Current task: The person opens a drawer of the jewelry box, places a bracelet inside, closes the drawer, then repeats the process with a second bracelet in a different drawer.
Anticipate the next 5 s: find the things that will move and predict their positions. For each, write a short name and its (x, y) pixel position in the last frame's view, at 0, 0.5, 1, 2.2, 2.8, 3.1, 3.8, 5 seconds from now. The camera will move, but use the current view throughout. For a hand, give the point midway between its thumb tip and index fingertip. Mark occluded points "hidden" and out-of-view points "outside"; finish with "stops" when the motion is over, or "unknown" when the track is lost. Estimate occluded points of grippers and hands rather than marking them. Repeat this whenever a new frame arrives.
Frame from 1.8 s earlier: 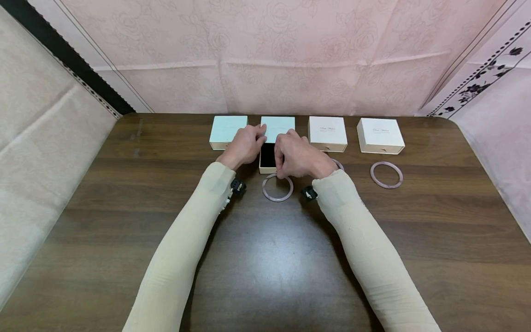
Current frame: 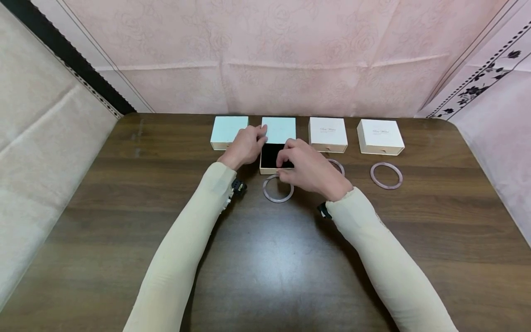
right hand: (279, 172) (276, 183) (277, 196) (279, 205) (277, 200) (277, 200) (276, 202) (275, 196)

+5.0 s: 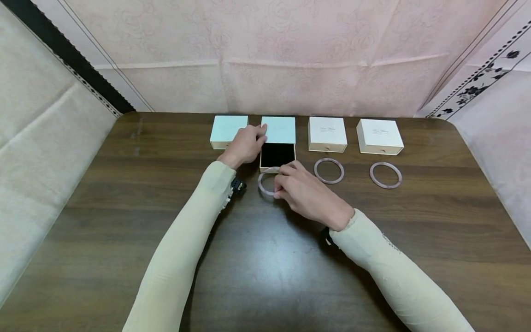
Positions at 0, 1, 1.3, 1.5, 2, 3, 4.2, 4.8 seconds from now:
pale purple bangle bracelet: (274, 182) (277, 167) (277, 165) (277, 164) (276, 160) stops
right hand: (274, 195) (278, 181) (277, 179) (277, 178) (276, 174) (277, 171) stops

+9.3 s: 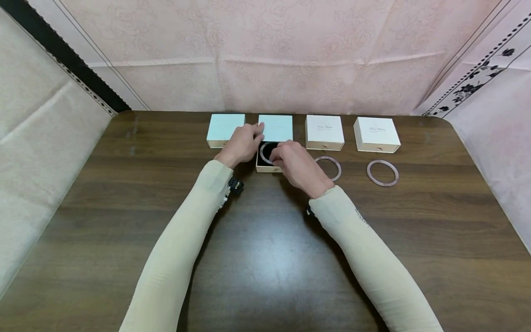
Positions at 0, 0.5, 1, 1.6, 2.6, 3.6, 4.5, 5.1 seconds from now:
right hand: (271, 163) (271, 162) (269, 161) (272, 174) (281, 172) (279, 171) stops

